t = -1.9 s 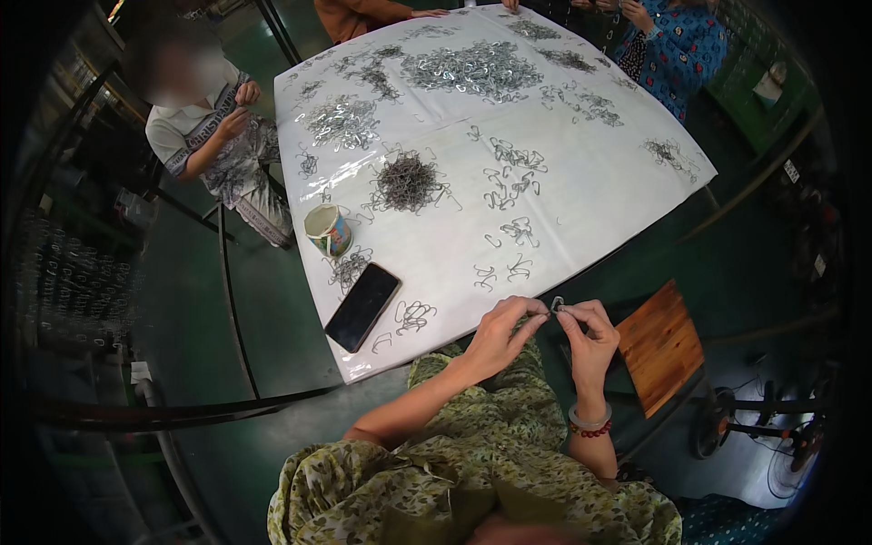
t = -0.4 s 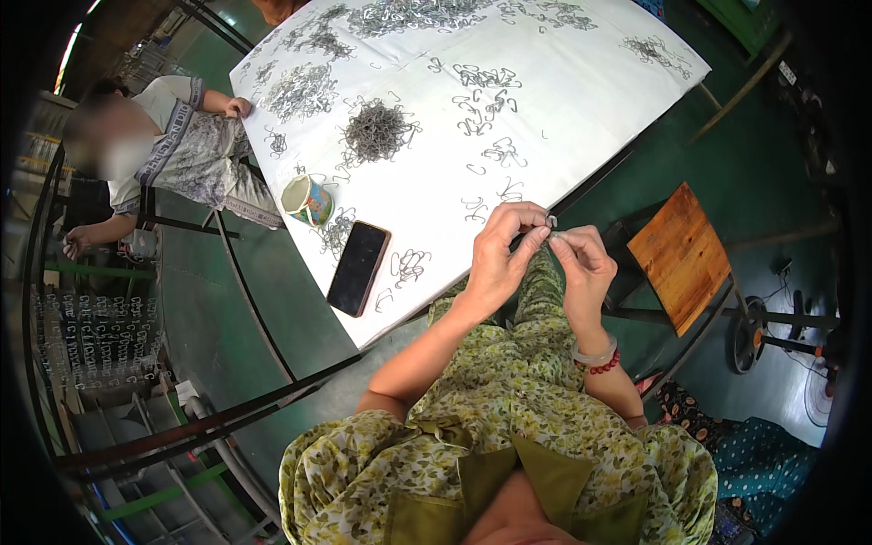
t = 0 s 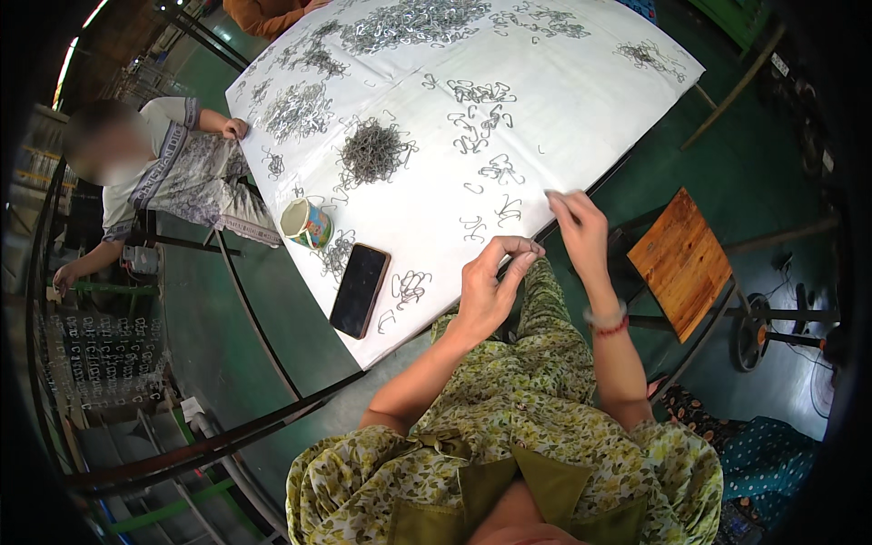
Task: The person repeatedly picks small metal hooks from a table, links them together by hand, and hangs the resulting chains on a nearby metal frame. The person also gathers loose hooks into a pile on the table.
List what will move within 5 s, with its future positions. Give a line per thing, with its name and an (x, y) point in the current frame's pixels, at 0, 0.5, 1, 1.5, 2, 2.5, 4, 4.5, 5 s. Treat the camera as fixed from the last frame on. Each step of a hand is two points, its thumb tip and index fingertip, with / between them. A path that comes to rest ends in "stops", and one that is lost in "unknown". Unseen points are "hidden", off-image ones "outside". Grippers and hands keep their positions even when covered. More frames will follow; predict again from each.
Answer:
left hand: (530, 254)/(527, 249) (519, 253)/(515, 247) (521, 247)/(513, 230) (406, 172)/(404, 169) (468, 198)/(470, 194) (532, 252)/(528, 243) (519, 265)/(516, 257) (522, 263)/(519, 254) (409, 166)/(408, 162)
right hand: (553, 202)/(551, 194) (526, 193)/(531, 191) (541, 241)/(549, 236) (551, 241)/(559, 239) (545, 252)/(551, 251) (537, 267)/(541, 258) (507, 200)/(513, 194) (545, 251)/(550, 248) (547, 255)/(560, 244)

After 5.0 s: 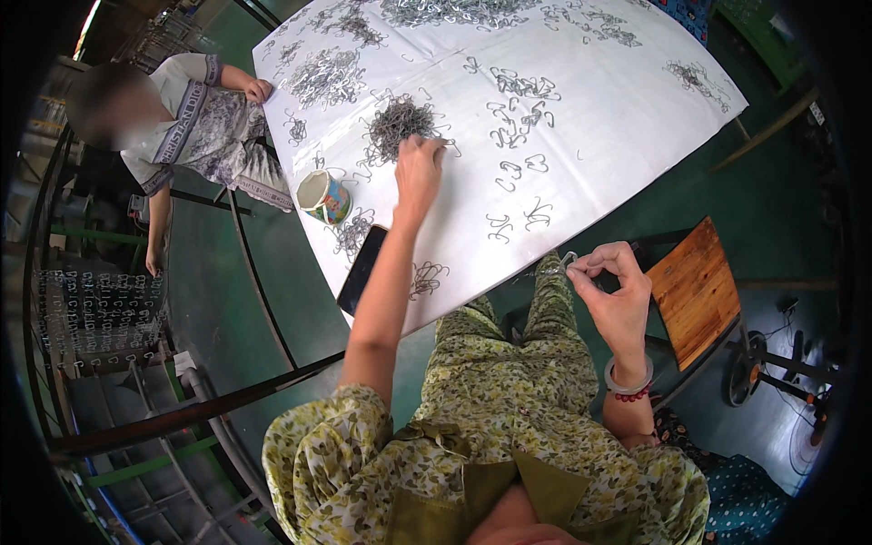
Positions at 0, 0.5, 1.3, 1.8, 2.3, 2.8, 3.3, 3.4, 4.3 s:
long chain of metal hooks: (556, 268) (559, 259) (591, 224) (570, 267) (573, 243) (564, 247) (564, 243) (567, 245) (738, 265)
left hand: (441, 150)/(441, 145) (509, 196)/(507, 194) (572, 242)/(569, 234) (564, 269)/(561, 262) (558, 260)/(555, 251) (449, 144)/(452, 137) (518, 190)/(519, 185) (551, 219)/(552, 214) (718, 302)/(727, 289)
right hand: (576, 272)/(592, 264) (580, 264)/(594, 239) (603, 229)/(604, 209) (547, 176)/(549, 170) (579, 253)/(585, 249) (579, 246)/(587, 244) (580, 249)/(585, 251) (584, 250)/(589, 253) (710, 299)/(727, 293)

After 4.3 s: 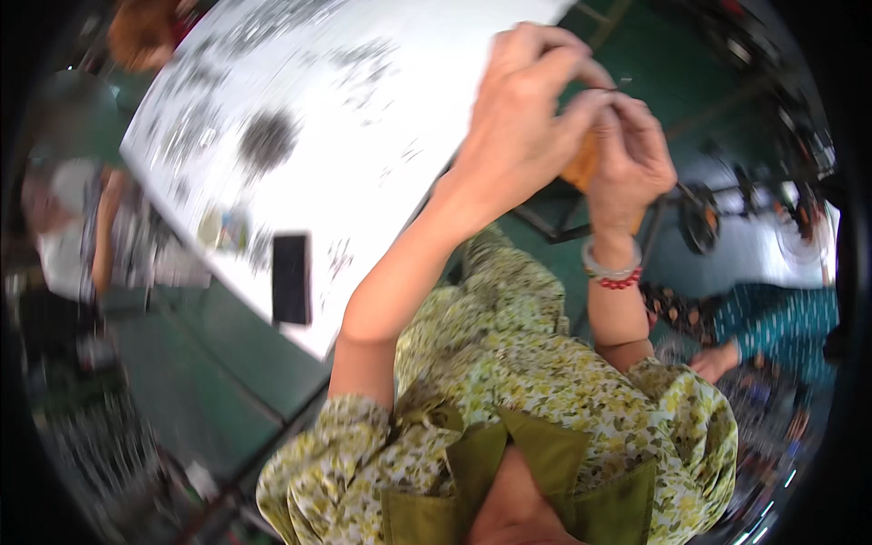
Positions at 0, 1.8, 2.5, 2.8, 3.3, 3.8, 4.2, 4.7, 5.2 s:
long chain of metal hooks: (610, 93) (738, 467) (727, 459) (729, 466) (765, 427) (765, 427) hidden hidden hidden
left hand: (583, 99)/(583, 83) (460, 157)/(464, 150) (464, 152)/(467, 147) (462, 155)/(464, 149) (452, 162)/(456, 157) (447, 166)/(451, 162) (457, 168)/(459, 164) (521, 225)/(516, 221) (448, 200)/(443, 190)

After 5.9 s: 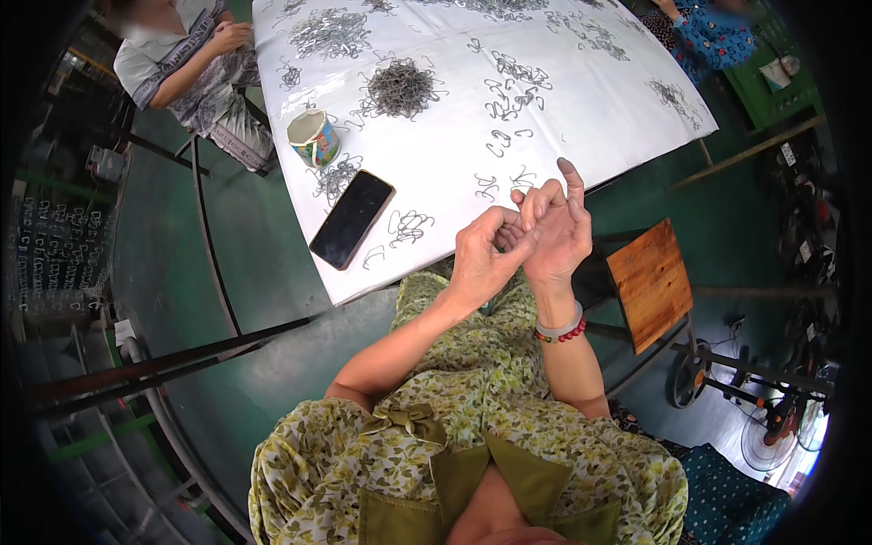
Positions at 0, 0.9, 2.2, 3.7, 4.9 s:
left hand: (533, 235)/(519, 231) (541, 244)/(524, 237) (515, 244)/(527, 236) (405, 122)/(397, 119) (404, 92)/(403, 93)
right hand: (577, 198)/(555, 159) (587, 214)/(575, 181) (523, 299)/(513, 287) (503, 211)/(497, 195) (589, 142)/(565, 131)

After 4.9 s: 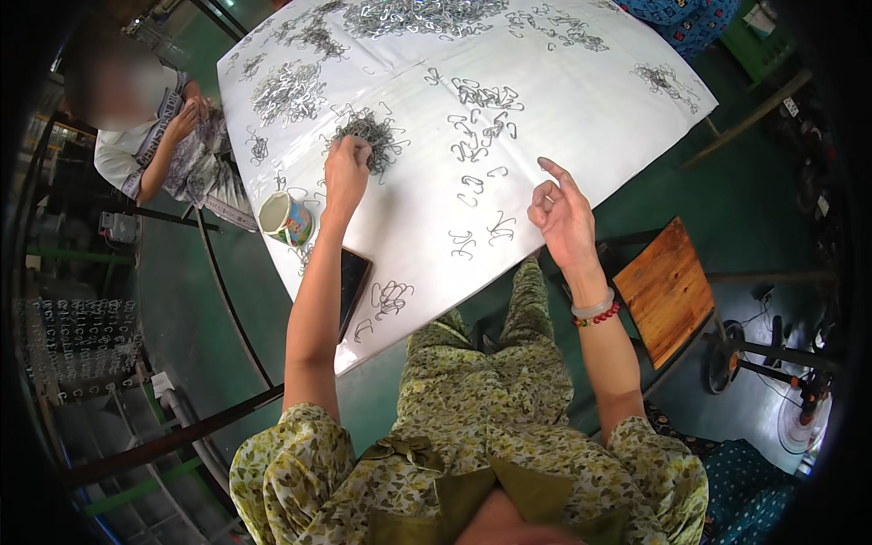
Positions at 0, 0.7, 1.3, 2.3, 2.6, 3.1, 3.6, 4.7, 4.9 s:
short chain of metal hooks: hidden hidden hidden hidden hidden hidden hidden (480, 267) (468, 253)
left hand: (365, 151)/(364, 152) (432, 168)/(430, 161) (440, 168)/(434, 158) (440, 165)/(434, 156) (450, 165)/(446, 156) (426, 163)/(422, 158) (456, 190)/(455, 187) (472, 251)/(468, 253) (463, 255)/(456, 254)
right hand: (567, 175)/(539, 165) (420, 69)/(419, 51) (312, 32)/(317, 38) (313, 38)/(324, 36) (329, 63)/(335, 54) (533, 163)/(528, 154) (509, 179)/(510, 180) (487, 275)/(489, 271) (498, 246)/(499, 236)

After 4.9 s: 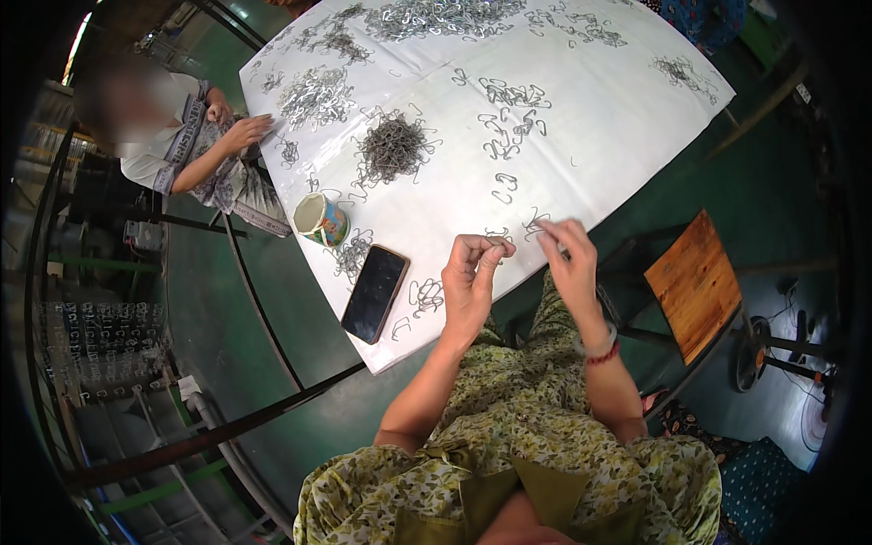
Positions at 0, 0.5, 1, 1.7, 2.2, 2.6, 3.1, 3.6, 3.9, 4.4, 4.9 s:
short chain of metal hooks: (507, 247) (498, 260) (525, 244) (541, 238) (535, 251) (524, 252) (516, 262) (527, 256) (545, 258) (569, 265) (586, 266)
small silver metal hook: (500, 196) (504, 196) (528, 235) hidden hidden hidden hidden hidden hidden hidden hidden
small silver metal hook: (505, 181) (505, 181) (505, 181) (505, 181) (505, 181) (505, 181) (510, 176) (547, 234) (546, 262) (574, 261) (594, 266)
left hand: (502, 248)/(495, 248) (493, 262)/(486, 262) (520, 255)/(510, 249) (432, 185)/(426, 180) (530, 249)/(528, 242) (512, 251)/(511, 248) (509, 259)/(507, 256) (533, 261)/(529, 255) (539, 269)/(533, 253) (372, 187)/(371, 186) (364, 156)/(361, 156)
right hand: (534, 240)/(535, 230) (510, 202)/(513, 197) (533, 246)/(540, 230) (541, 238)/(557, 211) (537, 256)/(555, 227) (544, 216)/(545, 202) (515, 173)/(514, 169) (554, 235)/(536, 203) (565, 248)/(557, 218) (584, 251)/(581, 240) (612, 253)/(607, 234)

